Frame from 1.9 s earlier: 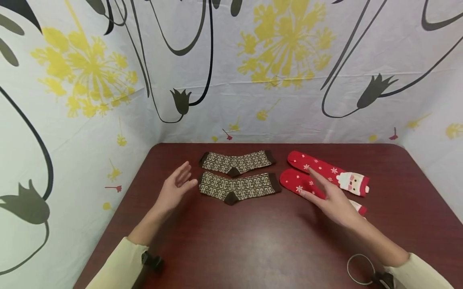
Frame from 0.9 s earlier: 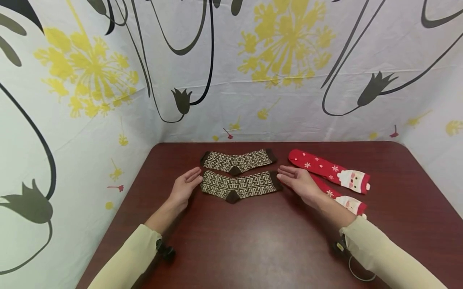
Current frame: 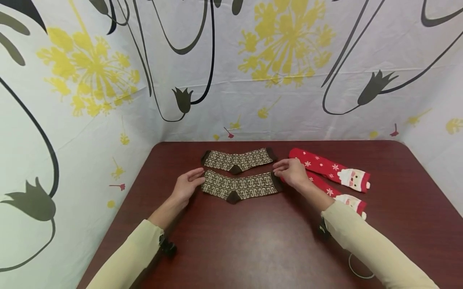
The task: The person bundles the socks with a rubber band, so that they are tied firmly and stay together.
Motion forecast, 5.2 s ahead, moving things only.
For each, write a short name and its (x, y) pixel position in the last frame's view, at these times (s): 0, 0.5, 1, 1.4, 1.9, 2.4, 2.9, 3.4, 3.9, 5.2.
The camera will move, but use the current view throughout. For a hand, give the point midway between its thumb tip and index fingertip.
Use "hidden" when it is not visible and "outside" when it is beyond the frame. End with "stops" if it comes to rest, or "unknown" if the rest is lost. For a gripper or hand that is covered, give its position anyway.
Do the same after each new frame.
brown patterned sock: (239, 186) (239, 188) (238, 186) (247, 194) (263, 220) (269, 232) (270, 236) stops
left hand: (208, 173) (210, 176) (205, 173) (213, 184) (221, 207) (226, 219) (229, 217) (228, 217) (226, 213) (213, 169)
right hand: (278, 170) (277, 168) (282, 171) (298, 179) (320, 201) (323, 218) (322, 222) (321, 219) (319, 212) (299, 171)

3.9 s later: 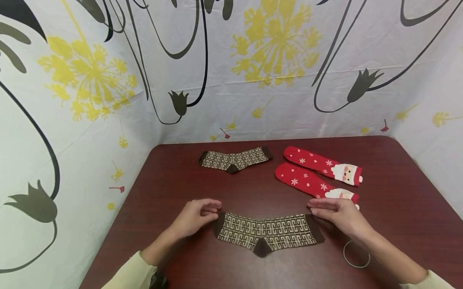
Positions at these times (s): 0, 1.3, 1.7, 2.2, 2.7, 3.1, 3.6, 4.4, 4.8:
left hand: (224, 211) (210, 169) (206, 154) (204, 150) (205, 152) stops
right hand: (314, 206) (293, 168) (280, 157) (274, 148) unknown

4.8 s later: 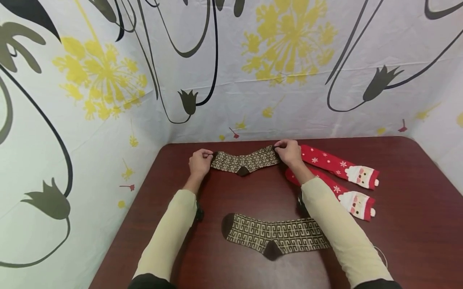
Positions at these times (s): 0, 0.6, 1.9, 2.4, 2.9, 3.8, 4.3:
brown patterned sock: (245, 163) (250, 163) (276, 203) (277, 229) (276, 236) stops
left hand: (216, 154) (218, 151) (236, 190) (235, 208) (235, 218) (234, 215) (237, 215)
right hand: (280, 147) (286, 146) (326, 186) (325, 210) (324, 218) stops

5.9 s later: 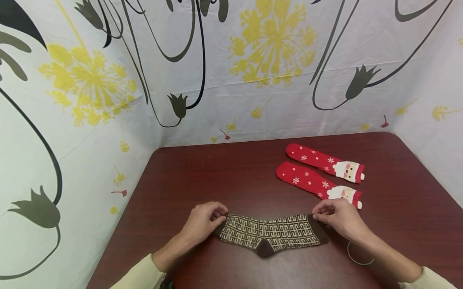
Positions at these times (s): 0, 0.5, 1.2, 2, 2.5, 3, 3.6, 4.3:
brown patterned sock: (270, 233) (269, 231) (268, 213) (272, 221) stops
red Santa sock: (317, 184) (317, 184) (317, 184) (317, 184) (317, 184) (317, 184) (322, 187) (323, 192)
left hand: (230, 216) (230, 214) (231, 197) (239, 175) (260, 159) (277, 156) (290, 159) (290, 162)
right hand: (318, 216) (317, 214) (314, 197) (328, 182) (354, 180) (359, 188) (358, 193) (358, 193)

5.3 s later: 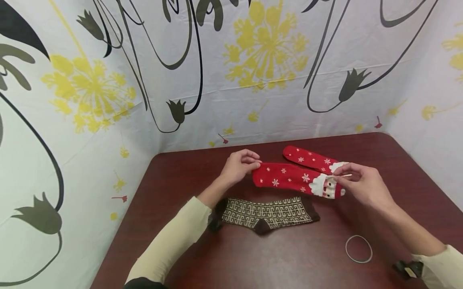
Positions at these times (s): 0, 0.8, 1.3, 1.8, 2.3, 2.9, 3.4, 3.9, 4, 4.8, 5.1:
red Santa sock: (297, 178) (280, 200) (276, 208) stops
left hand: (264, 161) (244, 188) (241, 197) (242, 202) (244, 204) (244, 205) (244, 206) (241, 196) (240, 193) (244, 169) (246, 161)
right hand: (339, 177) (319, 188) (312, 193) (309, 195) (308, 196) (308, 197) (308, 197) (308, 189) (308, 187) (318, 169) (323, 165)

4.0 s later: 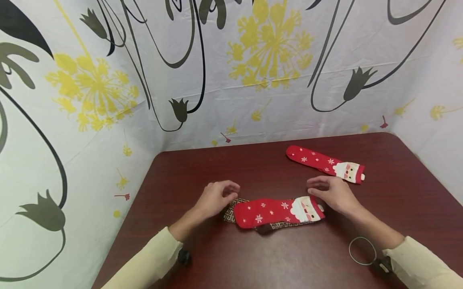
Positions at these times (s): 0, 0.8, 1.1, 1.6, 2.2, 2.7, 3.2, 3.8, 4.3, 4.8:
left hand: (243, 193) (247, 168) (249, 160) (256, 152) (265, 145) (271, 144) (279, 145) (292, 147) (296, 151) (294, 151)
right hand: (311, 187) (322, 169) (327, 165) (337, 160) (366, 154) (373, 159) (371, 163) (368, 166) stops

